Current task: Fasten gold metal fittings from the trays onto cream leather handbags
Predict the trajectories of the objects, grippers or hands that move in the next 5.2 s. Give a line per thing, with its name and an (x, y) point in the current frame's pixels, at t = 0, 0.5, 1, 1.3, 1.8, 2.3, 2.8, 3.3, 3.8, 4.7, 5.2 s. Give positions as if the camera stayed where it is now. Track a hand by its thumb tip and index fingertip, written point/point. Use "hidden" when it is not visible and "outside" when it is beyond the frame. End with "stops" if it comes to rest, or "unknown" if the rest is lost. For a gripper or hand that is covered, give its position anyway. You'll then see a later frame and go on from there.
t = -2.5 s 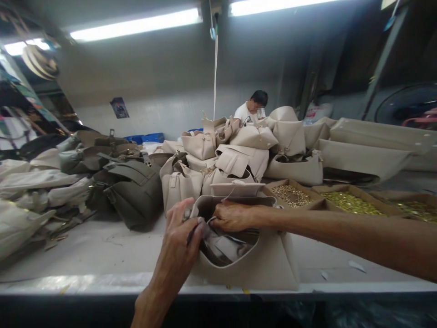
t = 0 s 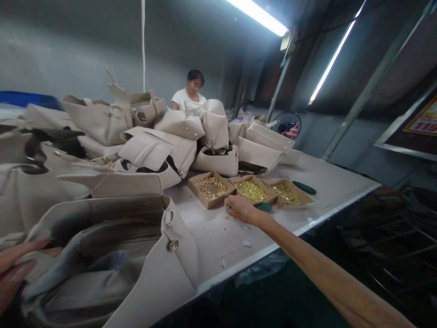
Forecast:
cream leather handbag: hidden hidden hidden (102, 273) (53, 299) (59, 297) (78, 300) (96, 282) (103, 277) (116, 272) (103, 273)
right hand: (230, 210)/(229, 210) (227, 209)/(227, 209) (225, 212)/(224, 216) (159, 256)/(162, 260) outside outside/(5, 252) (3, 256)/(28, 259) (12, 248)/(31, 250) (19, 250)/(37, 250) (37, 251)/(37, 260) (31, 250)/(54, 250)

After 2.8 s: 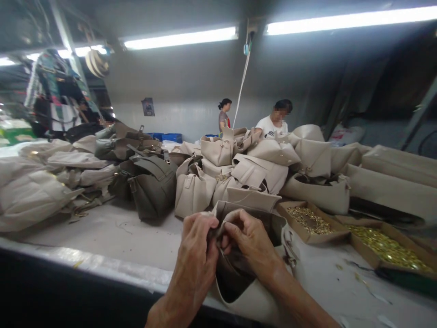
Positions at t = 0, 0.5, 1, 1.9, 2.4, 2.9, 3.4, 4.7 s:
cream leather handbag: (251, 264) (248, 260) (248, 259) (252, 261) (245, 257) (244, 253) (240, 248) (229, 286)
left hand: (207, 234)/(215, 227) (203, 230)/(205, 224) (208, 217)/(200, 218) (207, 217)/(207, 223) (207, 219)/(208, 224) (215, 226)/(209, 222) (199, 201)/(196, 199) (235, 220)/(227, 233)
right hand: (222, 223)/(224, 228) (222, 221)/(223, 225) (224, 222)/(225, 226) (218, 226)/(218, 231) (216, 224)/(221, 229) (216, 220)/(220, 223) (350, 175)/(343, 166) (244, 241)/(231, 238)

